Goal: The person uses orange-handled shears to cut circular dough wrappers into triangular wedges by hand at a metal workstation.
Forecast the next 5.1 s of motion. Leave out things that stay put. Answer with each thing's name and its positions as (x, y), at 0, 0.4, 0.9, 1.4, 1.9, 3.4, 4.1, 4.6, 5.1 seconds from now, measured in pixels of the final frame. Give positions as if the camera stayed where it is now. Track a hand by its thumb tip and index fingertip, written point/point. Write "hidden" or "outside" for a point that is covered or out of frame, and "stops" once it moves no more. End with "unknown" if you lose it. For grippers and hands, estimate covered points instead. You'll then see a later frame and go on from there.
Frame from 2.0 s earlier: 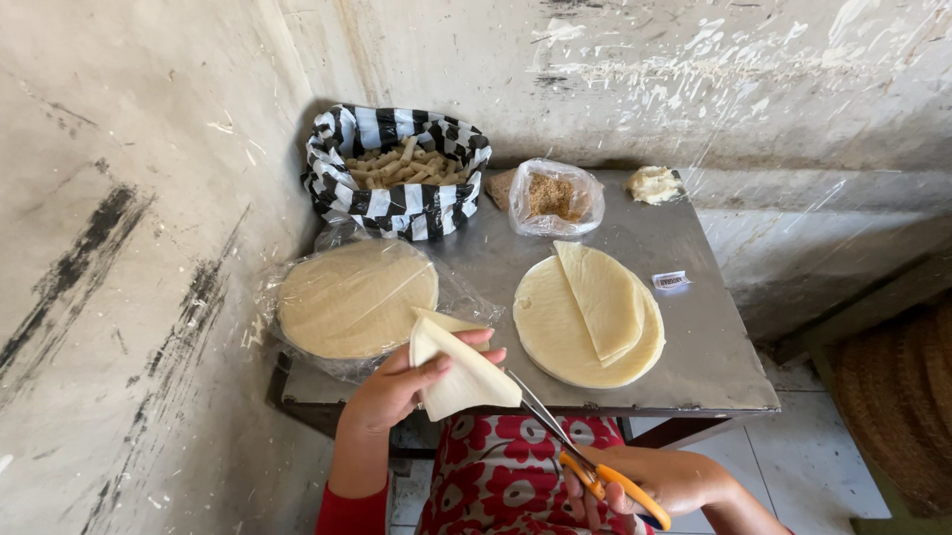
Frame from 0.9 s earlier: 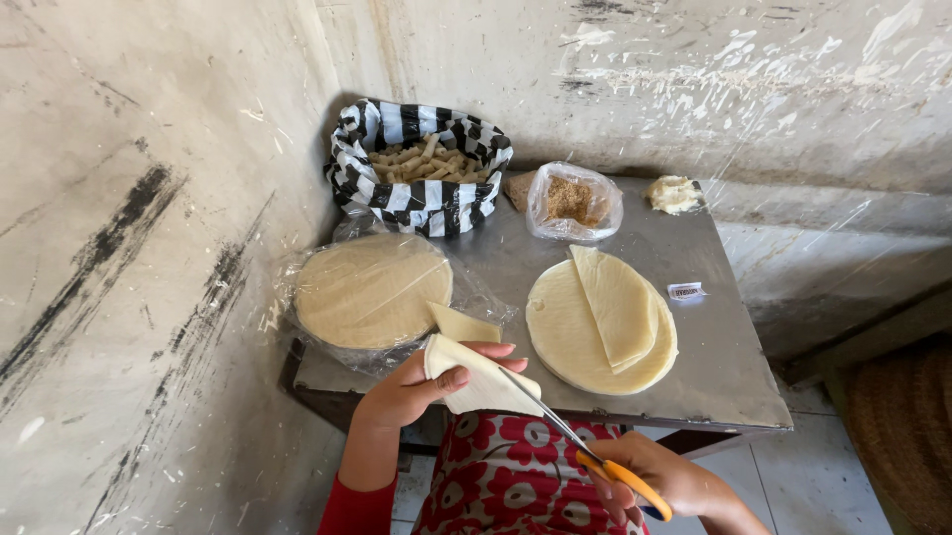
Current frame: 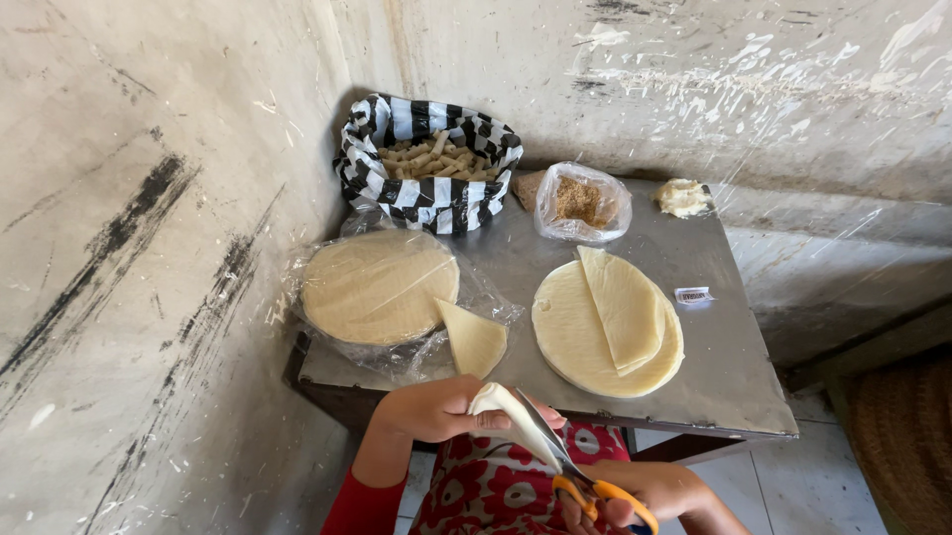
orange-handled shears: (573, 476) (568, 474) (563, 471) (564, 452) (553, 424) (552, 424) (619, 360) (561, 340) (549, 428)
folded dough wrapper bunch: (513, 421) (512, 420) (513, 429) (514, 418) (519, 390) (534, 382) (521, 390) (523, 407) (499, 393)
left hand: (510, 424)/(547, 419) (510, 424)/(550, 415) (513, 430)/(548, 427) (513, 419)/(555, 378) (520, 401)/(543, 360) (520, 378)/(515, 361) (514, 379)/(500, 355) (473, 355)/(544, 362) (452, 334)/(531, 348)
right hand: (619, 509)/(580, 520) (593, 507)/(570, 510) (583, 485)/(559, 501) (567, 470)/(571, 468) (564, 446)/(574, 421) (568, 450)/(579, 426) (569, 383)/(586, 374) (547, 356)/(553, 336) (568, 410)/(563, 388)

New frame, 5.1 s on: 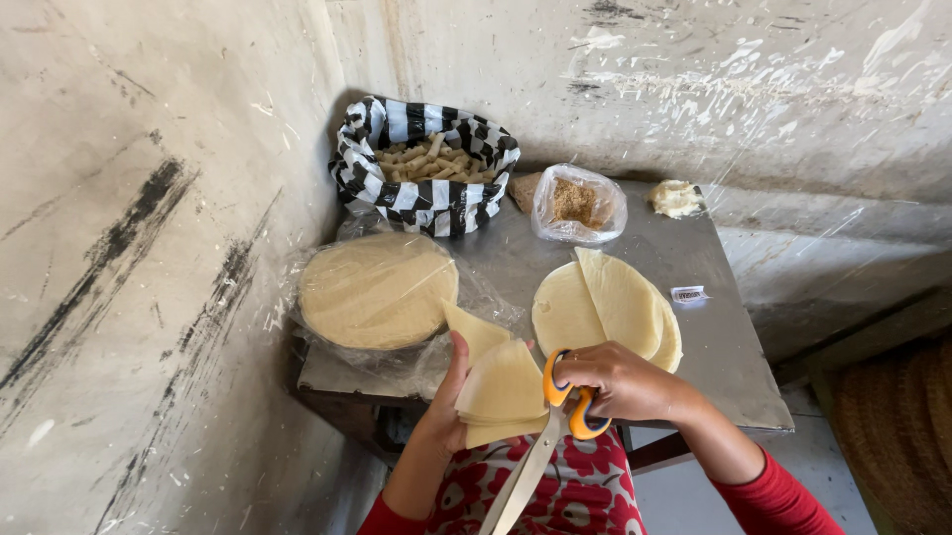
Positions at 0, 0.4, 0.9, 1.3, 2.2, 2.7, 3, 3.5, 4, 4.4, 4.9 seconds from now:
orange-handled shears: (553, 427) (565, 424) (582, 306) (523, 305) (551, 247) (663, 223) (640, 223) (641, 250) (627, 265) (624, 271) (620, 278)
folded dough wrapper bunch: (503, 392) (506, 389) (441, 317) (481, 344) stops
folded dough wrapper bunch: (623, 303) (623, 303) (623, 303) (623, 303) (623, 303) (623, 303) (623, 303) (623, 303) (623, 303) (797, 304) (781, 312)
left hand: (454, 334)/(532, 347) (496, 350)/(524, 330) (420, 309)/(407, 294) (466, 339)/(460, 332) (502, 484)/(499, 477) (531, 489)/(529, 483) (548, 476)/(546, 471) (588, 340)/(584, 334) (630, 376)/(630, 357) (627, 373)/(625, 362) (619, 357)/(619, 352)
right hand: (571, 408)/(567, 386) (595, 404)/(572, 392) (565, 340)/(570, 319) (497, 333)/(508, 314) (564, 270)/(567, 247) (651, 247)/(662, 241) (631, 247)/(656, 227) (643, 279)/(659, 277) (637, 296)/(650, 278) (633, 303)/(647, 285) (631, 311)/(636, 289)

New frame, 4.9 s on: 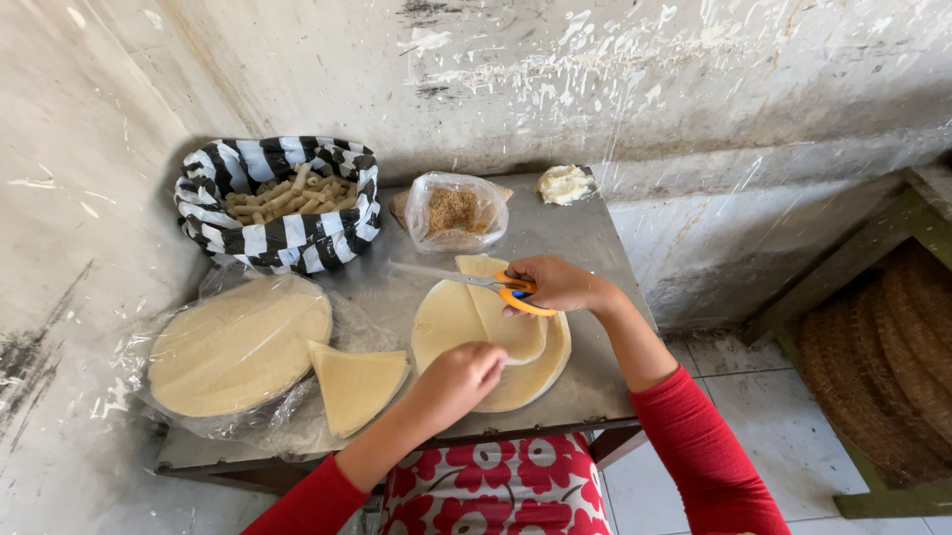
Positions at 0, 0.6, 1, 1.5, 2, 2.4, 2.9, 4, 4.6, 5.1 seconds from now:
orange-handled shears: (491, 284) (491, 279) (511, 281) (543, 295) (519, 290) (506, 320) (513, 271) (480, 265) (500, 266) (508, 260)
folded dough wrapper bunch: (509, 322) (496, 299) (486, 295) (496, 312) (487, 312) (483, 313) (510, 313) (502, 316) (491, 304) (492, 293)
left hand: (499, 369)/(499, 363) (464, 324)/(487, 347) (449, 291)/(514, 308) (467, 283)/(502, 285) (449, 267)/(498, 261) (428, 268)/(486, 265) (488, 284)/(517, 284) (475, 289)/(505, 288) (474, 289)/(460, 277) (472, 288)/(466, 281)
right hand: (504, 316)/(512, 291) (506, 315)/(516, 293) (514, 315)/(512, 293) (534, 336)/(528, 309) (526, 329)/(521, 303) (521, 347)/(513, 319) (506, 297)/(511, 272) (505, 286)/(503, 253) (507, 290)/(508, 260) (507, 294)/(504, 258)

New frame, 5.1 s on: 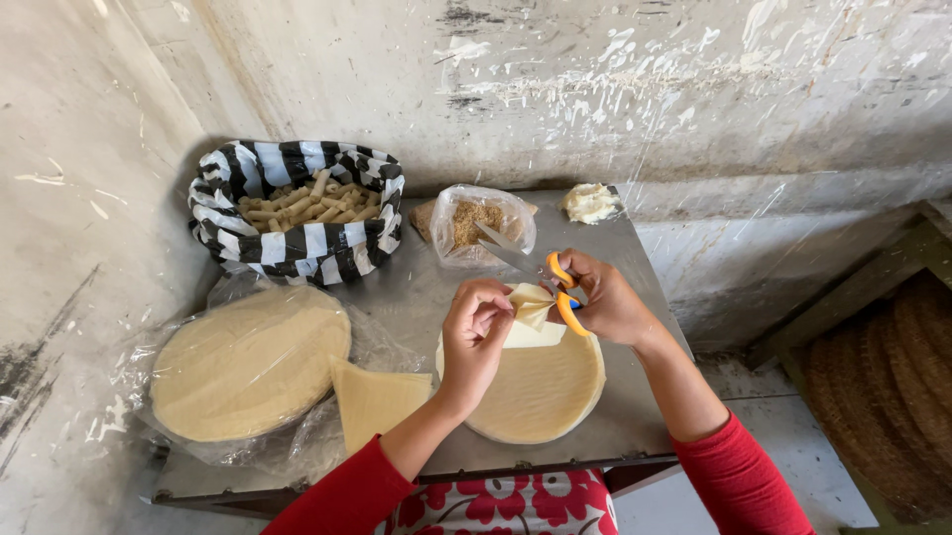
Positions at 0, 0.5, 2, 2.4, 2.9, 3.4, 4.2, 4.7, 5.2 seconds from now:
orange-handled shears: (547, 281) (550, 282) (524, 295) (521, 302) (524, 294) (518, 300) (521, 311) (502, 314) (521, 305)
folded dough wrapper bunch: (531, 317) (532, 315) (530, 324) (521, 321) (522, 321) (513, 321) (416, 190) (409, 195) (459, 216)
left hand: (511, 310)/(507, 304) (535, 321)/(528, 309) (525, 324)/(519, 300) (523, 323)/(518, 308) (522, 319)/(516, 302) (530, 326)/(526, 302) (389, 192)/(401, 189) (383, 201)/(389, 195) (430, 227)/(433, 222)
right hand: (545, 318)/(543, 279) (547, 312)/(547, 278) (555, 316)/(546, 278) (551, 320)/(547, 284) (552, 316)/(552, 281) (548, 321)/(547, 282) (569, 355)/(500, 371) (552, 336)/(496, 375) (575, 345)/(502, 361)

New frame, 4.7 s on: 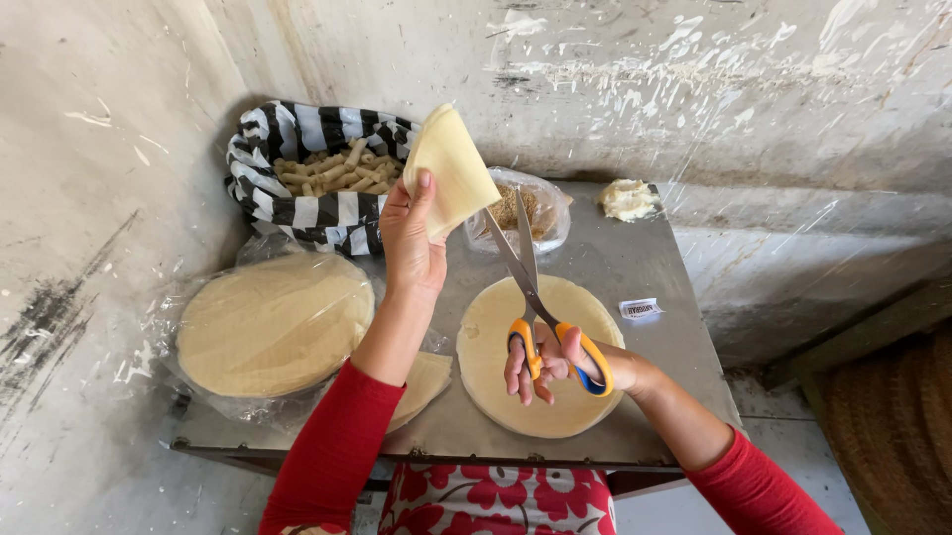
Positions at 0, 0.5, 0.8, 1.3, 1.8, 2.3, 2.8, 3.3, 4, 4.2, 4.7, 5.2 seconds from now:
orange-handled shears: (534, 305) (557, 299) (559, 307) (566, 300) (555, 305) (562, 301) (573, 295) (570, 294) (556, 342) (644, 262) (602, 239) (401, 270)
folded dough wrapper bunch: (448, 174) (497, 200) (505, 215) (502, 206) (510, 219) (518, 221) (536, 233) (524, 232) (507, 231) (484, 225) (542, 277) (556, 291)
left hand: (422, 178)/(427, 172) (467, 209)/(470, 204) (474, 219)/(485, 199) (471, 216)/(477, 204) (481, 224)/(481, 213) (491, 224)/(491, 214) (509, 237)/(503, 233) (503, 232)/(501, 226) (483, 215)/(494, 207) (463, 205)/(475, 204) (521, 236)/(529, 239) (518, 259)/(531, 256)
right hand: (586, 333)/(519, 366) (611, 345)/(528, 353) (617, 361)/(524, 362) (629, 341)/(551, 359) (621, 349)/(545, 368) (616, 351)/(556, 360) (627, 334)/(556, 344) (613, 342)/(568, 350) (552, 388)/(559, 362) (610, 293)/(611, 281) (610, 270)/(616, 262) (475, 270)/(486, 245)

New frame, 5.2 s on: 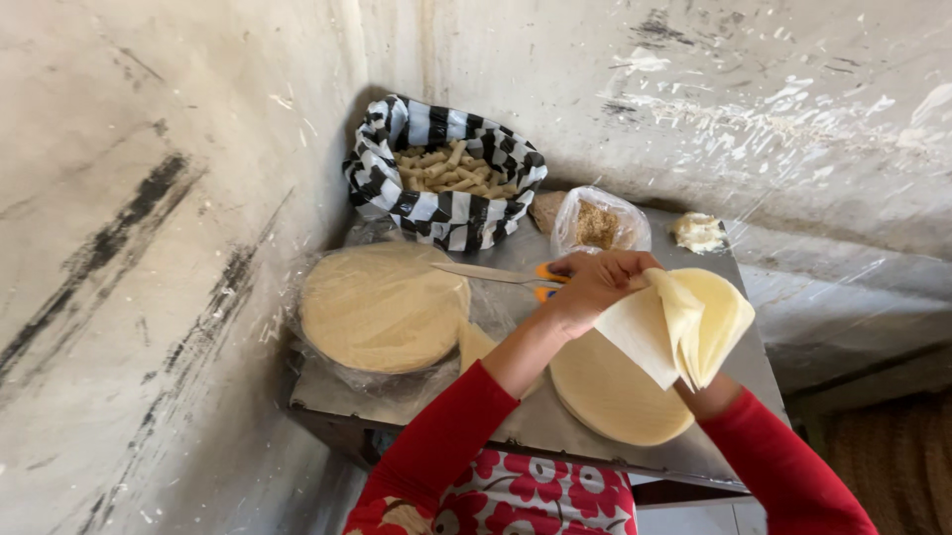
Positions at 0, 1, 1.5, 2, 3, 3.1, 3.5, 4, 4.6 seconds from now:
orange-handled shears: (521, 278) (437, 277) stops
folded dough wrapper bunch: (683, 322) (648, 280) (625, 323) (400, 440) (350, 411) (373, 415) (482, 454) (497, 459) (486, 382)
left hand: (652, 289)/(660, 288) (622, 262)/(625, 250) (612, 309)/(615, 288) (381, 423)/(397, 390) (378, 387)/(380, 389) (396, 391)/(399, 395) (489, 423)/(514, 442) (508, 448)/(532, 484) (484, 442)/(513, 463)
right hand: (576, 287)/(587, 265) (726, 193)/(651, 183) (644, 300)/(622, 259) (528, 342)/(517, 327) (507, 417)/(506, 363) (515, 416)/(518, 363) (497, 441)/(480, 393) (515, 458)/(486, 383) (521, 375)/(529, 341)

